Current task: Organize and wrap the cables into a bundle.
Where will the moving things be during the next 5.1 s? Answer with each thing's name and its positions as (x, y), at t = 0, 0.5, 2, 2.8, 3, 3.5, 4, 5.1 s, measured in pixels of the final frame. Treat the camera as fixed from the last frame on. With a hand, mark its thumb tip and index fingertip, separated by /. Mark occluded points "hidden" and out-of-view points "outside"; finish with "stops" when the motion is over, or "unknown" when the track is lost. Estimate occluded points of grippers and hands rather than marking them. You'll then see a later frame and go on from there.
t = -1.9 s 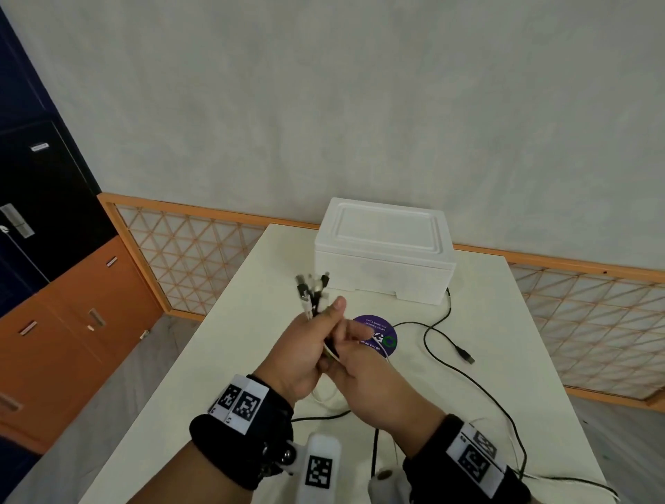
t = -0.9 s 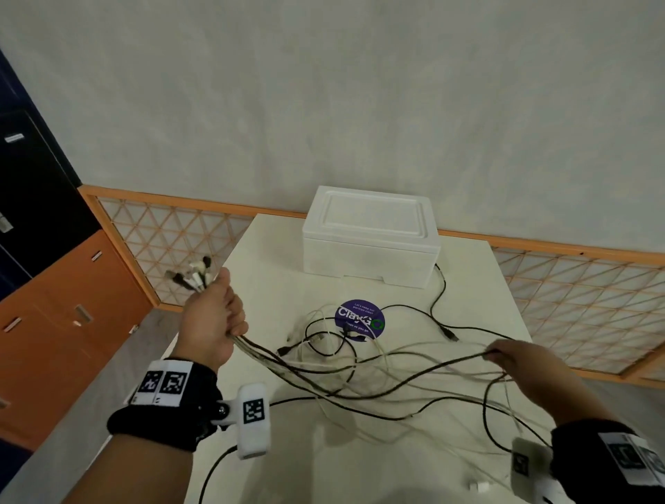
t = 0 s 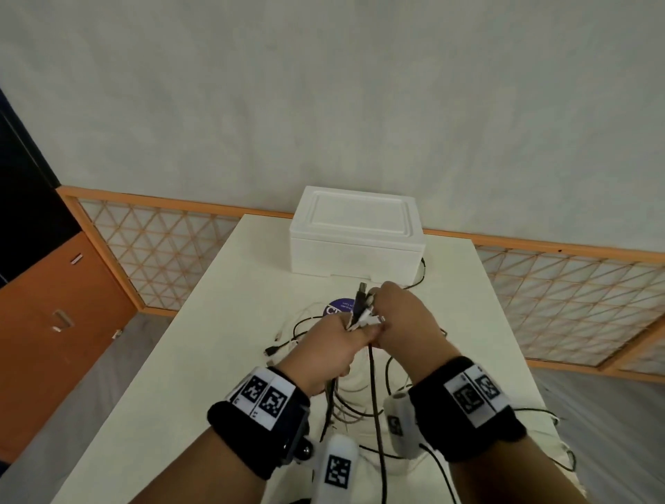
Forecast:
bundle of black and white cables: (351, 374) (314, 392) (313, 371) (220, 420) (221, 407) (271, 344) (295, 371) (284, 337)
short black USB cable: (312, 328) (312, 328) (312, 328) (312, 328) (300, 330) (278, 297) (343, 242) hidden
left hand: (380, 323)/(376, 335) (306, 323)/(314, 334) (170, 300)/(172, 325) (188, 358)/(161, 370) (194, 338)/(165, 355) (266, 273)/(272, 274) (318, 327)/(317, 329) (291, 279)/(293, 284)
right hand: (369, 318)/(371, 309) (458, 300)/(473, 306) (454, 392)/(483, 405) (290, 402)/(290, 388) (296, 354)/(294, 359) (285, 310)/(290, 321) (337, 224)/(329, 245) (296, 303)/(286, 309)

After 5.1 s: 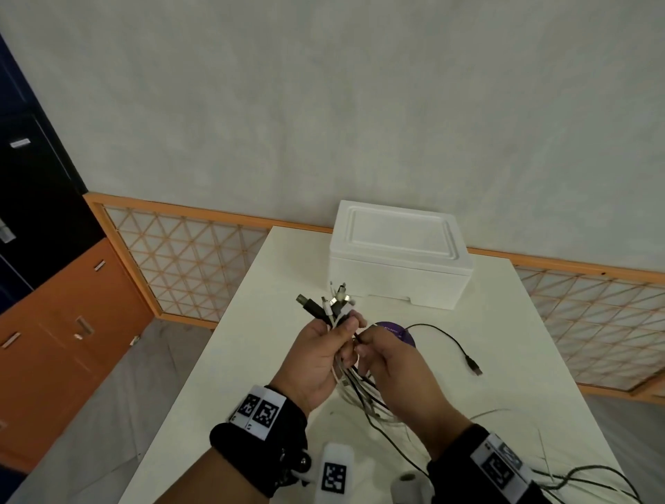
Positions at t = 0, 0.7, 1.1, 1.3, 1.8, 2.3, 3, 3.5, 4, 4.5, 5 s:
bundle of black and white cables: (355, 385) (351, 400) (336, 362) (323, 359) (330, 360) (342, 398) (348, 395) (347, 403) (340, 419) (342, 409) (303, 405)
left hand: (361, 319)/(363, 325) (259, 303)/(268, 329) (296, 291)/(309, 319) (282, 300)/(290, 321) (330, 312)/(328, 333) (353, 351)/(369, 344) (357, 350)/(373, 356) (362, 375)/(370, 356) (366, 363)/(352, 369) (356, 352)/(353, 352) (258, 330)/(263, 355)
right hand: (363, 344)/(356, 352) (438, 374)/(447, 379) (336, 380)/(350, 382) (334, 368)/(349, 384) (335, 370)/(348, 383) (315, 333)/(318, 285) (351, 312)/(335, 303) (327, 323)/(339, 317) (354, 341)/(336, 307) (305, 320)/(322, 288) (316, 430)/(339, 430)

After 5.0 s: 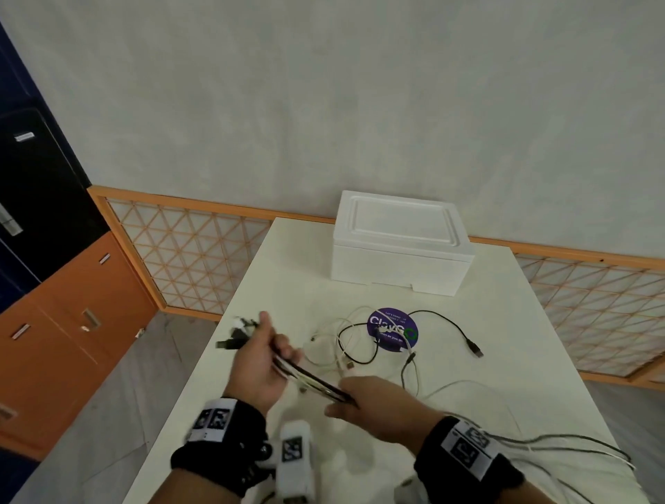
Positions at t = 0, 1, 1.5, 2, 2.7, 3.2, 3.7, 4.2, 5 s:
bundle of black and white cables: (312, 381) (320, 425) (329, 403) (341, 376) (333, 392) (338, 406) (351, 391) (363, 373) (356, 400)
white USB cable: (416, 369) (413, 368) (392, 314) (357, 338) (348, 349) (410, 323) (381, 308) (262, 320) (440, 205)
left hand: (267, 312)/(273, 335) (265, 325)/(252, 343) (306, 318)/(298, 327) (332, 295)/(342, 292) (279, 303)/(281, 312) (289, 306)/(278, 327) (368, 320)/(370, 308) (359, 289)/(357, 295) (352, 324)/(346, 324)
right hand: (324, 405)/(346, 405) (411, 381)/(422, 376) (399, 305)/(390, 311) (351, 359)/(352, 370) (403, 350)/(419, 367) (441, 298)/(439, 326) (360, 268)/(345, 272) (359, 348)/(355, 360) (493, 170)/(479, 174)

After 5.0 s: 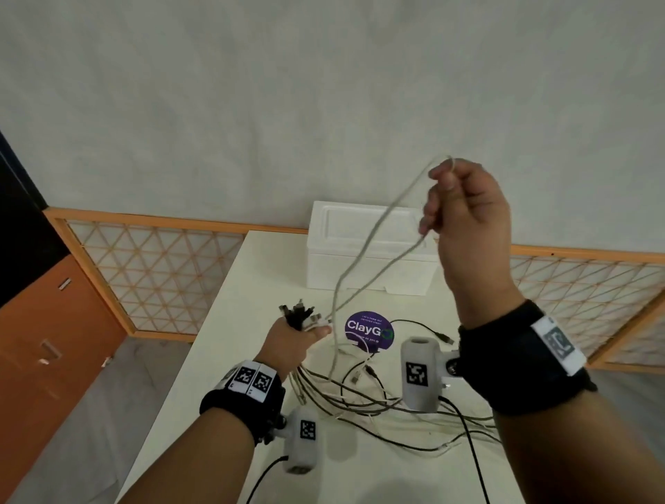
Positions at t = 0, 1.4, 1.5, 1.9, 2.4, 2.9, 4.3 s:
bundle of black and white cables: (338, 400) (385, 416) (375, 404) (339, 367) (359, 422) (349, 435) (380, 386)
white USB cable: (400, 208) (497, 391) hidden hidden hidden hidden hidden
thin white cable: (336, 349) (336, 349) (336, 349) (336, 349) (336, 349) (336, 349) (421, 349)
left hand: (330, 326)/(323, 327) (303, 318)/(307, 326) (316, 313)/(323, 322) (294, 305)/(306, 331) (269, 358)/(265, 379) (302, 358)/(295, 371) (337, 313)/(335, 316)
right hand: (440, 174)/(428, 178) (548, 364)/(540, 286) (458, 392)/(438, 307) (360, 390)/(364, 386) (430, 429)/(458, 434) (376, 375)/(369, 359) (440, 323)/(437, 338)

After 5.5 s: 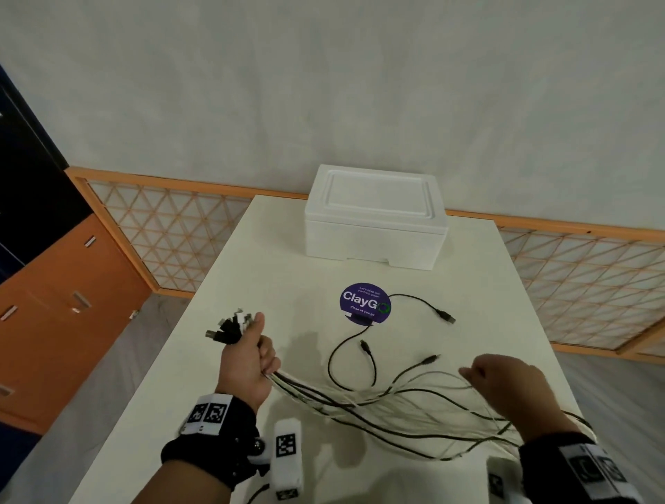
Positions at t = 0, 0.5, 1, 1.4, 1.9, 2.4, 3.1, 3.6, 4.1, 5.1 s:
bundle of black and white cables: (348, 408) (317, 387) (338, 396) (348, 342) (336, 349) (336, 362) (312, 334) (307, 342) (303, 343) (300, 302)
black USB cable: (400, 295) (400, 295) (356, 339) (389, 274) (346, 325) (377, 335) hidden hidden hidden hidden
left hand: (263, 317)/(259, 336) (292, 318)/(295, 345) (308, 328)/(294, 339) (350, 300)/(354, 294) (252, 280)/(260, 299) (227, 279)/(235, 298) (324, 276)/(332, 288) (340, 306)/(345, 314) (208, 265)/(217, 298) (202, 274)/(205, 289)
right hand: (458, 368)/(478, 384) (309, 405)/(319, 408) (380, 351)/(379, 357) (346, 307)/(342, 311) (375, 323)/(394, 341) (468, 333)/(497, 360) (298, 352)/(306, 342) (298, 351)/(291, 340) (348, 381)/(370, 386) (393, 309)/(415, 316)

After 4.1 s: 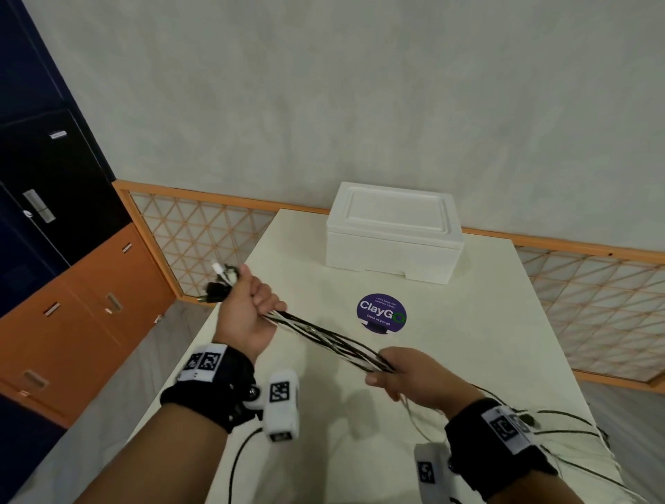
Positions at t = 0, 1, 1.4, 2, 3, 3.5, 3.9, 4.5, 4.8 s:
bundle of black and white cables: (324, 338) (322, 303) (325, 244) (365, 131) (378, 166) (391, 192) (387, 186) (375, 186) (371, 173)
left hand: (243, 263)/(250, 292) (234, 275)/(235, 289) (372, 241)/(372, 169) (324, 63)/(319, 65) (389, 86)/(364, 82) (386, 123)/(374, 119) (379, 99)/(368, 91) (360, 104)/(349, 98) (340, 91)/(327, 87)
right hand: (364, 377)/(385, 383) (408, 312)/(429, 319) (354, 212)/(347, 199) (437, 365)/(444, 364) (409, 271)/(398, 257) (416, 337)/(412, 289) (417, 326)/(421, 302) (404, 306)/(410, 289) (425, 327)/(428, 305)

